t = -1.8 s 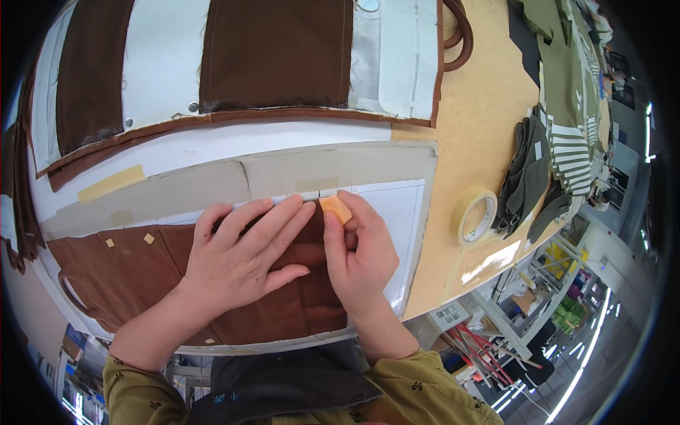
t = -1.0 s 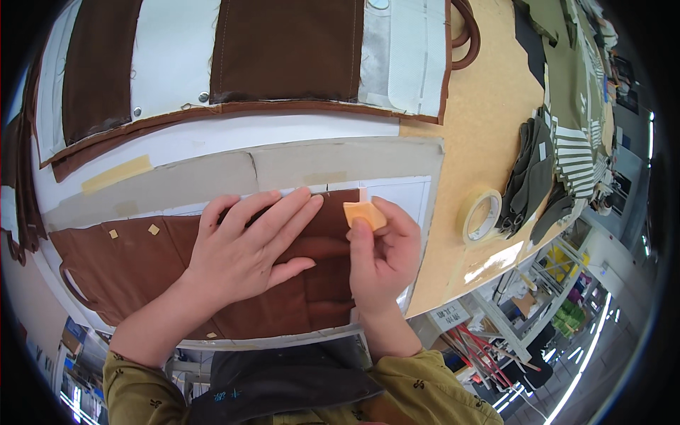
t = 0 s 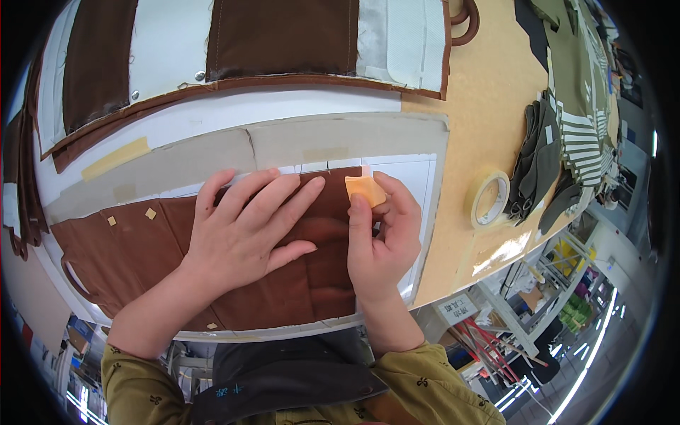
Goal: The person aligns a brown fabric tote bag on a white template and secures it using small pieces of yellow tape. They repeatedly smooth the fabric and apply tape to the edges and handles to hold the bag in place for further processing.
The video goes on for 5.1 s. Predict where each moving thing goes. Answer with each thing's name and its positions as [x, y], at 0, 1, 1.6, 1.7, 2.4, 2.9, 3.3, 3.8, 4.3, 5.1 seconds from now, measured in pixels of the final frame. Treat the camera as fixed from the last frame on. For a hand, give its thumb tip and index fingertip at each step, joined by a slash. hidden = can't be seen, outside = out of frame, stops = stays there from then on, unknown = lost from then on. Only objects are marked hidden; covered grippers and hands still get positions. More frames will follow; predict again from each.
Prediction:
orange tailor's chalk: [364, 191] [367, 196] [365, 196] [365, 195] [349, 186] [345, 185] [345, 184] [361, 190] stops
left hand: [309, 242]/[313, 185] [301, 223]/[322, 178] [301, 218]/[320, 173] [298, 218]/[318, 179] [292, 214]/[313, 181] [293, 213]/[313, 182] [299, 209]/[314, 179] [291, 211]/[314, 180] [303, 209]/[325, 175] [304, 213]/[327, 173]
right hand: [356, 200]/[380, 174] [355, 208]/[381, 183] [352, 206]/[377, 180] [351, 202]/[374, 180] [334, 194]/[351, 171] [331, 193]/[350, 170] [336, 191]/[353, 167] [347, 199]/[373, 174] [351, 201]/[378, 175] [351, 203]/[380, 177]

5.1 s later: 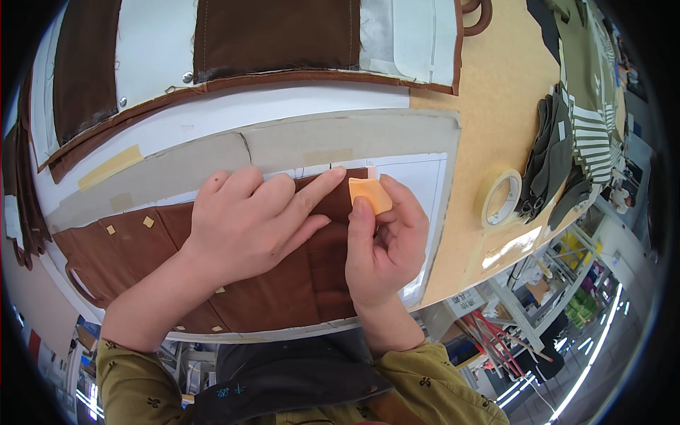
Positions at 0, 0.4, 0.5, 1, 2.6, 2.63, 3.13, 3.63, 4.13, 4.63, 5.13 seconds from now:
orange tailor's chalk: [370, 194] [369, 194] [371, 195] [370, 196] [353, 188] [358, 188] [393, 231] [336, 332] [314, 359] [347, 341] [377, 321]
left hand: [307, 216]/[331, 174] [300, 216]/[325, 174] [298, 221]/[320, 180] [301, 217]/[314, 171] [291, 207]/[312, 179] [289, 208]/[312, 179] [291, 199]/[317, 179] [318, 339]/[330, 312] [304, 363]/[309, 360] [316, 351]/[325, 346] [292, 313]/[317, 308]
right hand: [356, 206]/[388, 178] [357, 207]/[386, 180] [358, 207]/[387, 180] [356, 208]/[385, 180] [339, 197]/[359, 172] [341, 198]/[362, 173] [386, 243]/[410, 209] [329, 338]/[350, 315] [305, 357]/[312, 348] [347, 344]/[347, 337] [372, 324]/[375, 319]

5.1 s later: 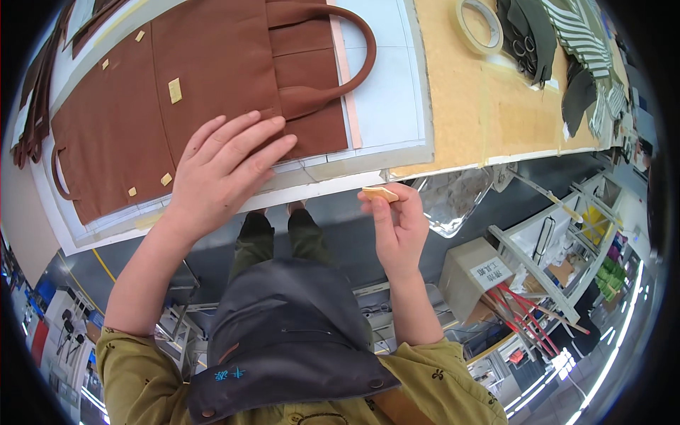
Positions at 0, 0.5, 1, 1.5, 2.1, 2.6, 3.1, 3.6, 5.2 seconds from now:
orange tailor's chalk: [379, 193] [345, 188] [339, 185] [344, 182] [349, 182] [354, 185] [393, 173] [387, 160] [344, 163]
left hand: [262, 169]/[287, 138] [215, 178]/[218, 143] [194, 187]/[206, 163] [200, 191]/[213, 167] [240, 196]/[256, 157] [287, 200]/[304, 148] stops
right hand: [372, 198]/[376, 193] [340, 185]/[353, 181] [340, 179]/[353, 181] [347, 174]/[357, 179] [347, 177]/[359, 177] [352, 179]/[362, 176] [380, 178]/[389, 166] [377, 170]/[397, 146] [339, 168]/[347, 157]

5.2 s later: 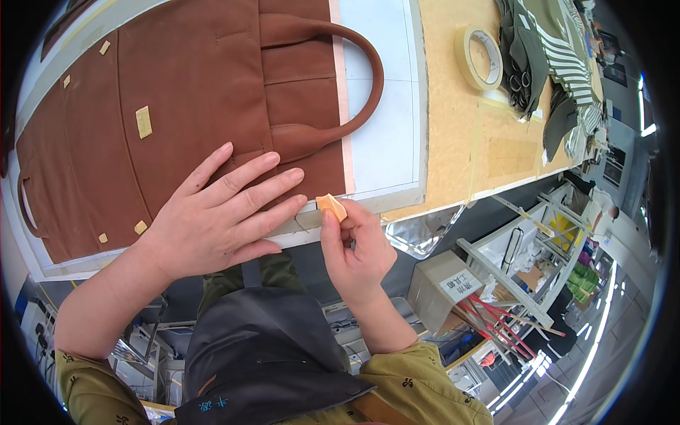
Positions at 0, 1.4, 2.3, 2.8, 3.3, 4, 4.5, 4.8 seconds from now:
orange tailor's chalk: [331, 207] [331, 210] [328, 211] [338, 213] [376, 193] [134, 202] [143, 138] [454, 86]
right hand: [325, 212]/[336, 200] [320, 216]/[337, 196] [318, 217]/[335, 197] [328, 220]/[348, 200] [372, 203]/[386, 177] [132, 208]/[138, 200] [136, 141]/[146, 126] [451, 74]/[443, 78]

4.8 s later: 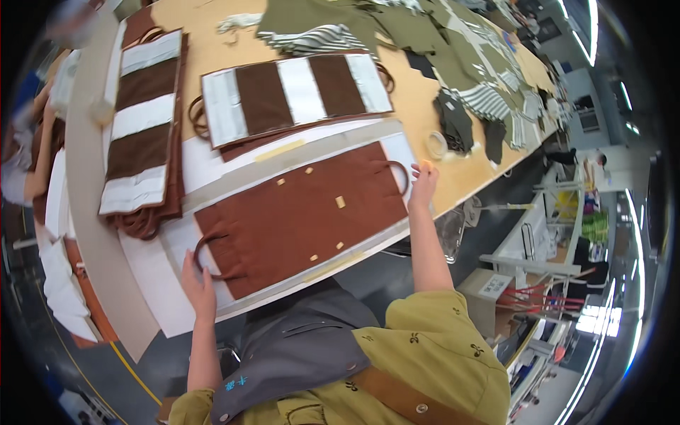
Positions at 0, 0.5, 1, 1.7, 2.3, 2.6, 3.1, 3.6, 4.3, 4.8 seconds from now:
orange tailor's chalk: [426, 167] [398, 169] [412, 158] [417, 161] [270, 204] [225, 225] stops
brown fabric tote bag panel: [321, 209] [302, 216] [316, 209] [318, 212] [301, 219] [288, 220] [287, 219] [290, 218] [294, 220] [296, 220]
left hand: [203, 271]/[187, 252] [195, 266]/[178, 255] [201, 263]/[195, 254] [204, 268]/[200, 248] [203, 266]/[206, 239] [204, 262]/[207, 236] [202, 257]/[206, 232] [202, 253]/[205, 232] [201, 252]/[203, 230] [203, 247]/[201, 221]
right hand: [424, 164]/[421, 165] [399, 165]/[397, 167] [410, 155]/[407, 160] [416, 157]/[412, 159] [271, 204]/[266, 199] [225, 228]/[221, 218] stops

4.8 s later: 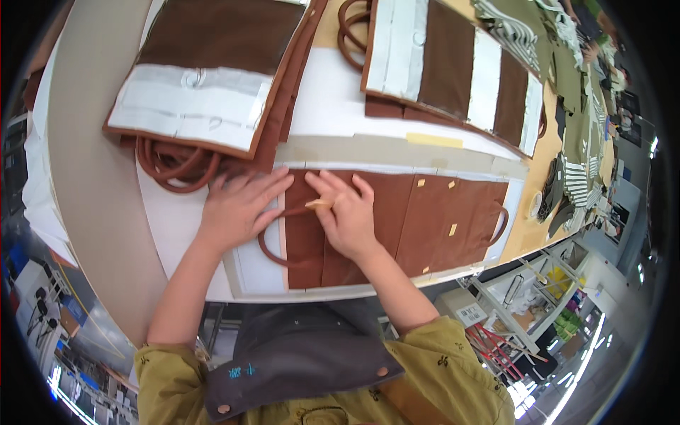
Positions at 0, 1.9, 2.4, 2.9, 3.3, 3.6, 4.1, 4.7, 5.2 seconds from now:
orange tailor's chalk: [318, 204] [350, 190] [348, 187] [348, 186] [348, 186] [334, 181] [322, 176] stops
right hand: [320, 203]/[317, 191] [344, 194]/[349, 187] [342, 190]/[346, 182] unknown

